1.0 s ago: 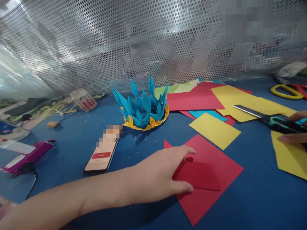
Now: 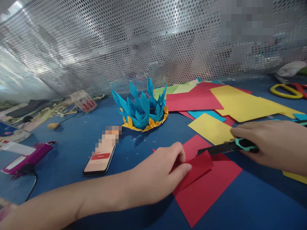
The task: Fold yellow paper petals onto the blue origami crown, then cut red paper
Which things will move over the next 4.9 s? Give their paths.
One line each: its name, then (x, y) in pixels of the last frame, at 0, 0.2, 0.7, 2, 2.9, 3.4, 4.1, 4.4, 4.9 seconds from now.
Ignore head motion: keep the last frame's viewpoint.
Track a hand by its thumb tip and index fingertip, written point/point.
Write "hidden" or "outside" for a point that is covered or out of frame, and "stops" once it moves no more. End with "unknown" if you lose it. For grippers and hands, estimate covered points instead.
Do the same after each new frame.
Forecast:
black and teal scissors: (236, 145) (235, 151) (232, 163) (227, 168) (229, 165) (231, 164) (228, 167) (229, 168) (229, 165)
small folded red paper: (191, 169) (193, 170) (195, 172) (188, 190) (186, 184) (185, 185) (191, 178) stops
left hand: (189, 166)/(181, 168) (190, 165)/(183, 168) (179, 174)/(200, 166) (203, 178)/(180, 179) (193, 167)/(178, 173) (193, 165)/(178, 173) (194, 165)/(181, 170) (191, 163)/(179, 172) (189, 159)/(178, 170)
right hand: (244, 142)/(241, 144) (240, 146)/(237, 148) (240, 156)/(228, 154) (237, 159)/(224, 159) (239, 158)/(227, 160) (239, 154)/(229, 157) (227, 167)/(226, 164) (234, 163)/(226, 163) (231, 158)/(227, 160)

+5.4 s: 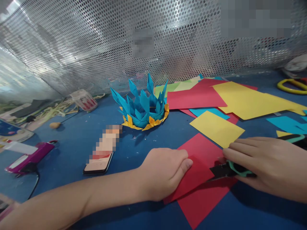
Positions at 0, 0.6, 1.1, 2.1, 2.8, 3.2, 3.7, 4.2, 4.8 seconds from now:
black and teal scissors: (231, 168) (229, 177) (246, 144) (223, 179) (219, 182) (216, 184) (213, 187) stops
left hand: (191, 159)/(178, 170) (191, 156)/(181, 168) (190, 152)/(181, 159) (200, 157)/(187, 165) (194, 155)/(191, 160) (201, 162)/(184, 173) stops
right hand: (235, 161)/(231, 166) (236, 167)/(227, 168) (244, 139)/(242, 136) (233, 171)/(224, 175) unknown

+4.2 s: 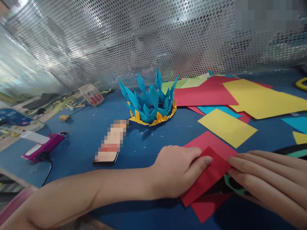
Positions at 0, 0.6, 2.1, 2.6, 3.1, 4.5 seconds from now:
black and teal scissors: (228, 183) (228, 184) (284, 112) stops
small folded red paper: (205, 175) (205, 174) (203, 159) (193, 156) (198, 150) (197, 163)
red square paper sheet: (211, 201) (211, 201) (211, 201) (211, 201) (211, 201) (235, 150)
red paper strip: hidden hidden (217, 173) (254, 145) outside outside
left hand: (213, 158)/(193, 168) (212, 158)/(194, 168) (214, 159)/(191, 161) (196, 154)/(197, 150) (197, 155)/(200, 142) (215, 170)/(198, 125)
right hand: (251, 191)/(226, 187) (248, 181)/(228, 183) (242, 152)/(231, 138) unknown

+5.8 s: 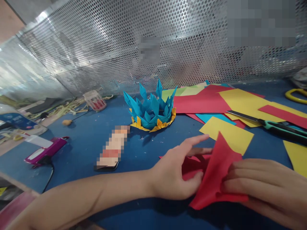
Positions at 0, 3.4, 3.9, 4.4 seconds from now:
red square paper sheet: (218, 174) (246, 159) (246, 158) (238, 181)
left hand: (207, 180)/(208, 137) (199, 148)/(195, 142) (196, 147)/(196, 143) (214, 174)/(204, 162)

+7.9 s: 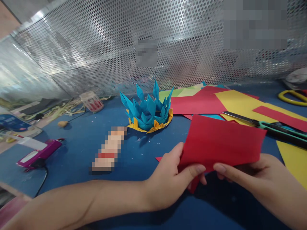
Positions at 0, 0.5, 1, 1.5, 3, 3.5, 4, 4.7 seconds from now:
red square paper sheet: (222, 144) (224, 146) (222, 145) (235, 155) (207, 194) (206, 193) (208, 186) (208, 184)
left hand: (208, 166)/(203, 160) (205, 165)/(202, 160) (214, 172)/(201, 156) (212, 176)/(206, 163) (193, 164)/(202, 162) (191, 180)/(195, 160) (214, 199)/(196, 171) (201, 192)/(199, 162)

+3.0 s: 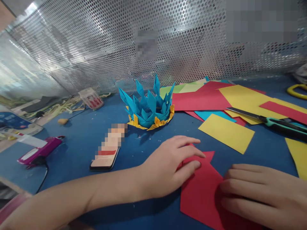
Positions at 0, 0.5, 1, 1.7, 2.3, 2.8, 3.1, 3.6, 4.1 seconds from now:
red square paper sheet: (211, 195) (210, 193) (213, 186) (211, 184) (206, 181) (204, 181) (213, 184) (215, 183) (216, 182)
left hand: (196, 162)/(205, 160) (194, 179)/(198, 158) (220, 201)/(199, 170) (205, 192)/(202, 161) (202, 193)/(200, 149) (200, 191)/(202, 156) (201, 193)/(211, 173) (198, 186)/(220, 195) (201, 195)/(213, 193)

